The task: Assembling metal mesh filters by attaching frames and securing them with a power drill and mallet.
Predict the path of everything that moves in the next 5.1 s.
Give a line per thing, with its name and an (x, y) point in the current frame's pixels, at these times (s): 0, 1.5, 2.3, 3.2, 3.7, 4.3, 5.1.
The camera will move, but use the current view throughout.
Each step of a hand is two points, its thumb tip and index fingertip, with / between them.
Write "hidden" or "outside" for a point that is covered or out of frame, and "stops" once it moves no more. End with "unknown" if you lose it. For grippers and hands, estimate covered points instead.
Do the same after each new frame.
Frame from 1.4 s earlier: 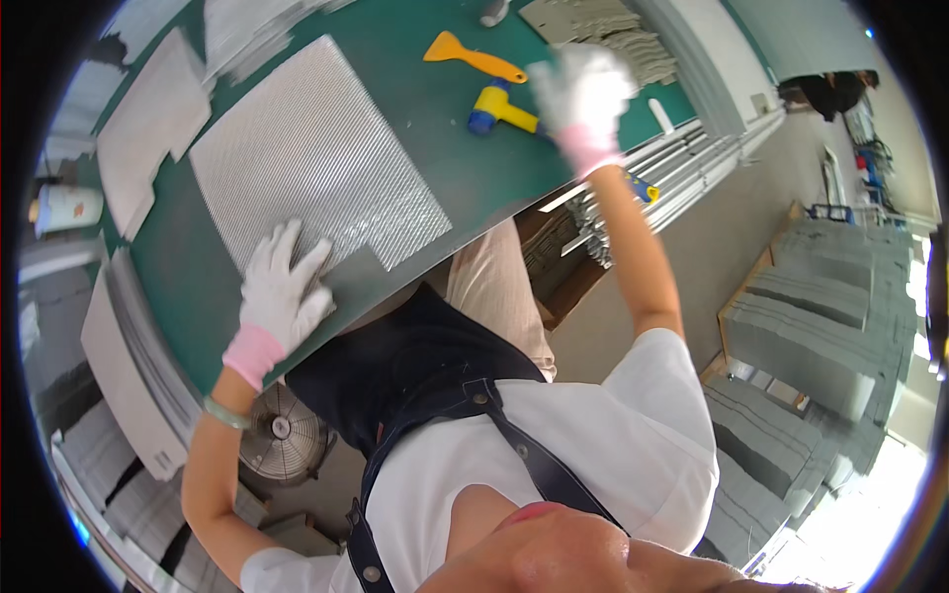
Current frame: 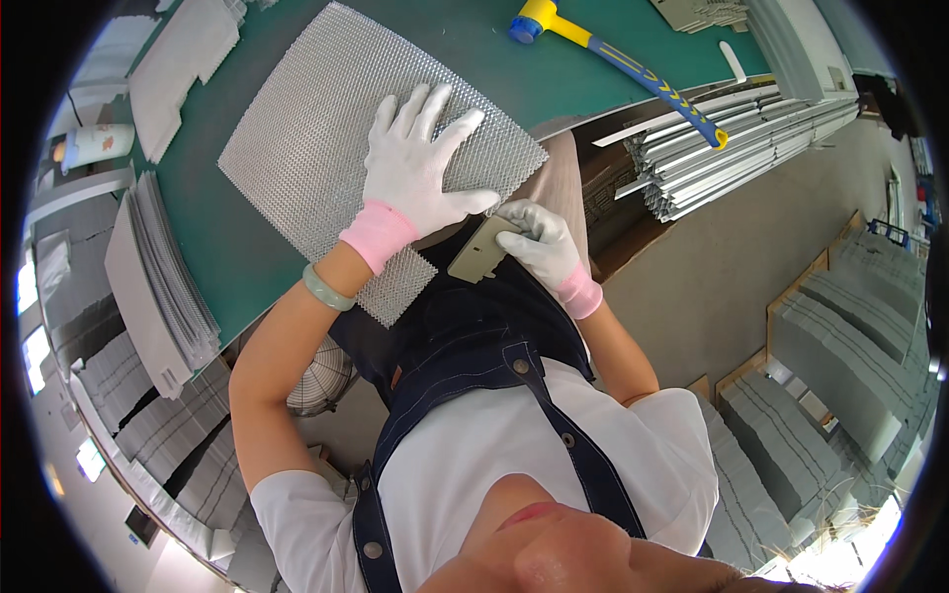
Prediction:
silver metal mesh sheet: (360, 145) (363, 152) (370, 145) (362, 115) stops
grey-beige plastic latch plate: (482, 249) (458, 245) (473, 225) (409, 216) stops
aluminium frame strip: hidden hidden hidden hidden (688, 147) (576, 284) (575, 284)
left hand: (486, 192)/(476, 116) (429, 274)/(478, 193) (456, 256)/(482, 164) (582, 130)/(555, 115) (613, 207)/(608, 191) (255, 385)/(241, 367) (439, 249)/(430, 223)
right hand: (499, 239)/(491, 216) (495, 221)/(494, 210) (485, 203)/(480, 186) (608, 214)/(586, 211) (747, 125)/(734, 125) (837, 188)/(822, 159) (530, 70)/(542, 9)

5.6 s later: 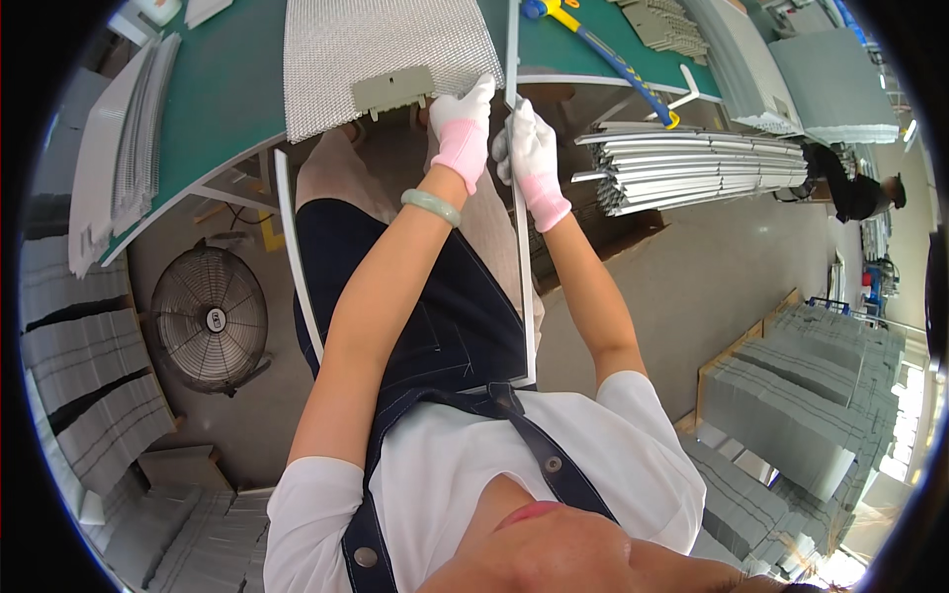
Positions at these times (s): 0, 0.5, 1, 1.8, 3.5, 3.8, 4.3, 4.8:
silver metal mesh sheet: (389, 37) (374, 69) (366, 71) (366, 71) outside outside outside (391, 62)
grey-beige plastic latch plate: (393, 90) (372, 139) (377, 136) (377, 136) outside outside (389, 12) (385, 12)
aluminium frame strip: (523, 252) (506, 249) (518, 233) (512, 230) outside outside outside (584, 44)
left hand: (491, 75)/(486, 94) (466, 142)/(473, 138) (402, 192)/(401, 194) (273, 155)/(288, 148) unknown
right hand: (526, 100)/(498, 118) (479, 112)/(484, 99) (482, 107)/(481, 112) (470, 106)/(478, 121) outside outside (487, 3)/(478, 7) (484, 21)/(464, 0)

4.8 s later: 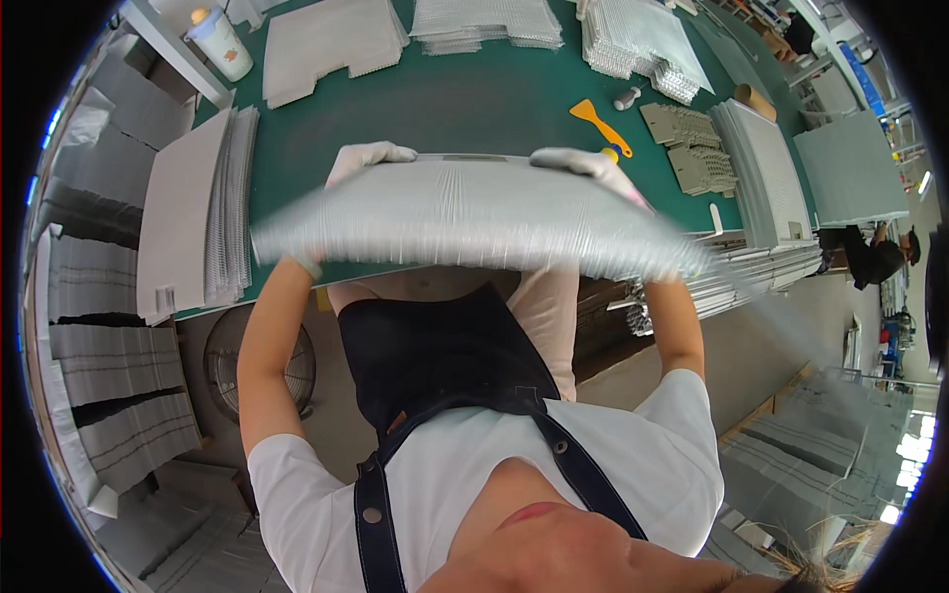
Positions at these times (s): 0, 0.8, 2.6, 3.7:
silver metal mesh sheet: (477, 208) (485, 230) (480, 60) (482, 63)
grey-beige plastic latch plate: (474, 157) (478, 151) (473, 138) (482, 151)
aluminium frame strip: (638, 212) (623, 232) (605, 73) (614, 109)
left hand: (402, 174)/(410, 162) (315, 283)/(340, 251) outside outside
right hand: (560, 184)/(544, 157) (550, 204)/(520, 166) (523, 146)/(589, 107) (625, 55)/(620, 48)

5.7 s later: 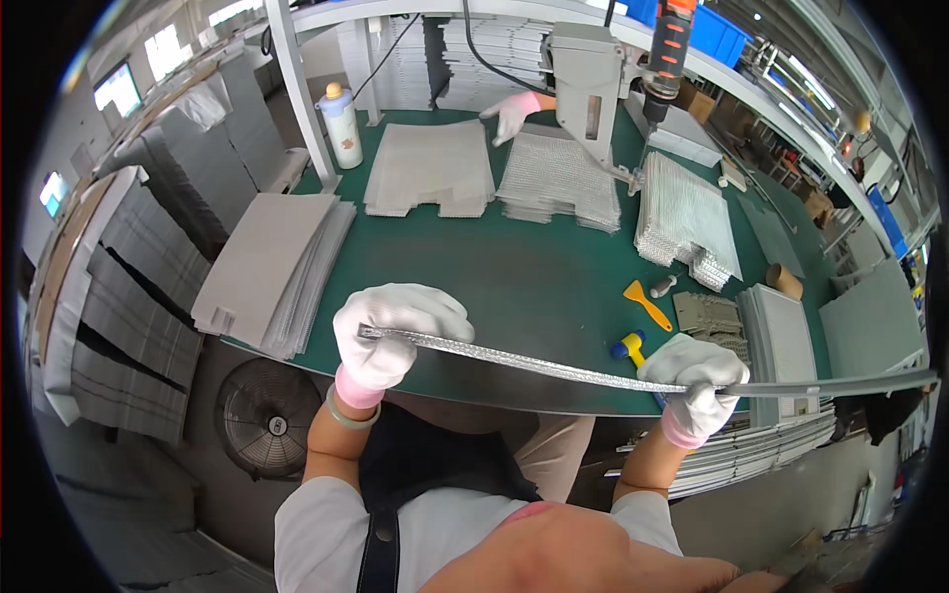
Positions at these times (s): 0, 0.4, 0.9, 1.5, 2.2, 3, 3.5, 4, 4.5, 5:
silver metal mesh sheet: (522, 363) (539, 358) (556, 374) (541, 324) (536, 365) (553, 311) (538, 350) (531, 281) (548, 278) (548, 272)
grey-beige plastic latch plate: hidden hidden hidden (528, 358) (533, 359) (539, 360) (515, 357) (494, 355) (522, 360) (515, 355)
aluminium frame strip: (741, 390) (741, 382) (727, 408) (745, 322) (694, 389) (737, 294) (768, 350) (632, 325) (647, 322) (639, 320)
left hand: (415, 337)/(431, 339) (411, 314)/(431, 314) (352, 322)/(381, 310) (403, 269)/(419, 271) (411, 329)/(432, 331) (403, 227)/(425, 231) (410, 297)/(420, 297) (453, 188)/(452, 160) (447, 148)/(410, 107) (447, 150)/(428, 129)
right hand: (699, 388)/(679, 397) (700, 383)/(675, 392) (664, 397)/(648, 387) (687, 316)/(681, 316) (599, 205)/(614, 194) (682, 296)/(668, 280) (669, 373)/(757, 298) (677, 267)/(676, 233) (660, 238)/(651, 219) (659, 240)/(653, 222)

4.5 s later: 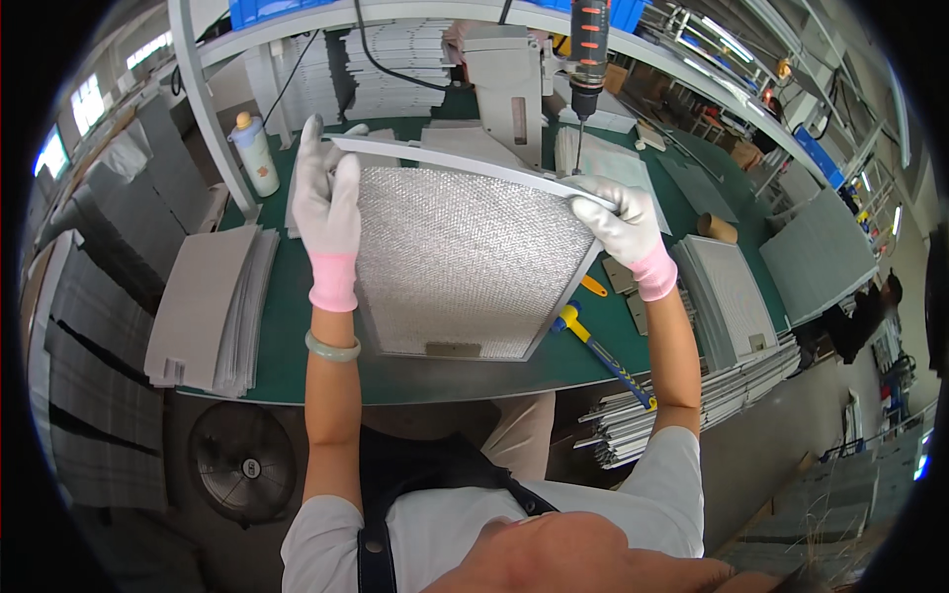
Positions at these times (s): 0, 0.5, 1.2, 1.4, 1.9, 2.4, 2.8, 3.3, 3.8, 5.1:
silver metal mesh sheet: (463, 264) (462, 258) (439, 270) (448, 270) (459, 284) (452, 285) (438, 289) (454, 298) (457, 309) (405, 254)
grey-beige plastic latch plate: (452, 350) (444, 346) (422, 355) (450, 347) (471, 351) (456, 354) (414, 356) (457, 358) (459, 360) (346, 231)
aluminium frame strip: (571, 289) (562, 289) (550, 310) (562, 305) (562, 313) (577, 304) (549, 321) (570, 337) (566, 345) (397, 205)
yellow and blue mallet: (601, 351) (601, 351) (601, 351) (601, 351) (601, 351) (601, 351) (601, 351) (601, 351) (601, 351) (598, 304)
left hand: (346, 155)/(307, 122) (346, 157)/(327, 140) (345, 188)/(330, 139) (333, 196)/(317, 146) (310, 201)/(296, 156) (328, 206)/(311, 167) (367, 205)/(354, 166) (340, 198)/(334, 166) (344, 236)/(322, 184) (525, 272)/(507, 254)
right hand: (571, 205)/(560, 188) (570, 207)/(562, 191) (582, 235)/(583, 219) (533, 230)/(532, 199) (459, 228)/(455, 203) (435, 218)/(443, 200) (398, 204)/(418, 185) (383, 210)/(398, 189) (371, 232)/(391, 209) (592, 320)/(587, 333)

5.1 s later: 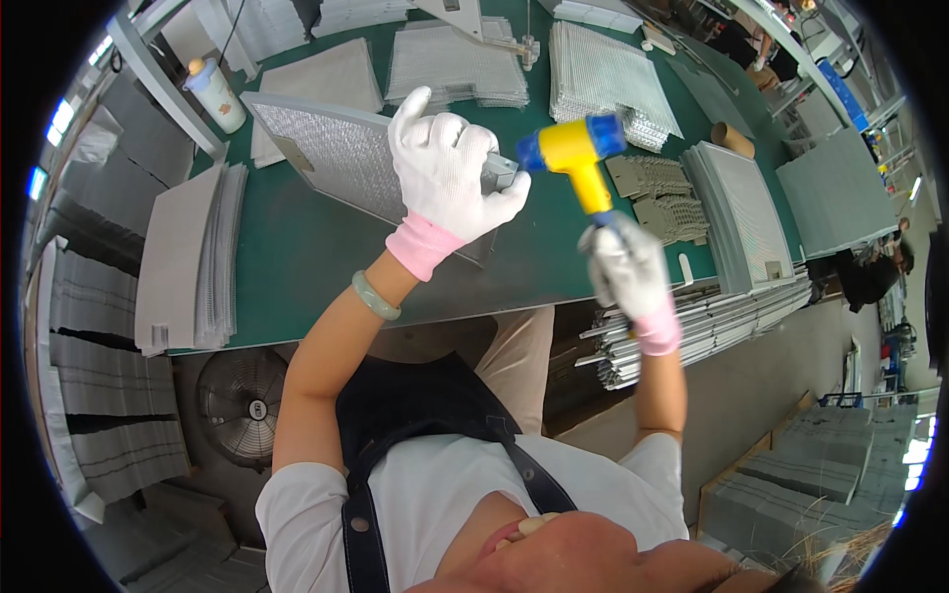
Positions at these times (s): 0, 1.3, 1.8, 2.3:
silver metal mesh sheet: (363, 166) (338, 186) (359, 172) (359, 169)
grey-beige plastic latch plate: (292, 153) (272, 172) (282, 161) (283, 156)
aluminium frame strip: (348, 113) (330, 162) (354, 127) (356, 123)
yellow and blue mallet: (601, 215) (603, 252) stops
orange and black power drill with screw feeder: hidden outside outside (552, 8)
left hand: (511, 175)/(487, 154) (495, 215)/(496, 206) (535, 178)/(520, 171) (541, 170)/(521, 170)

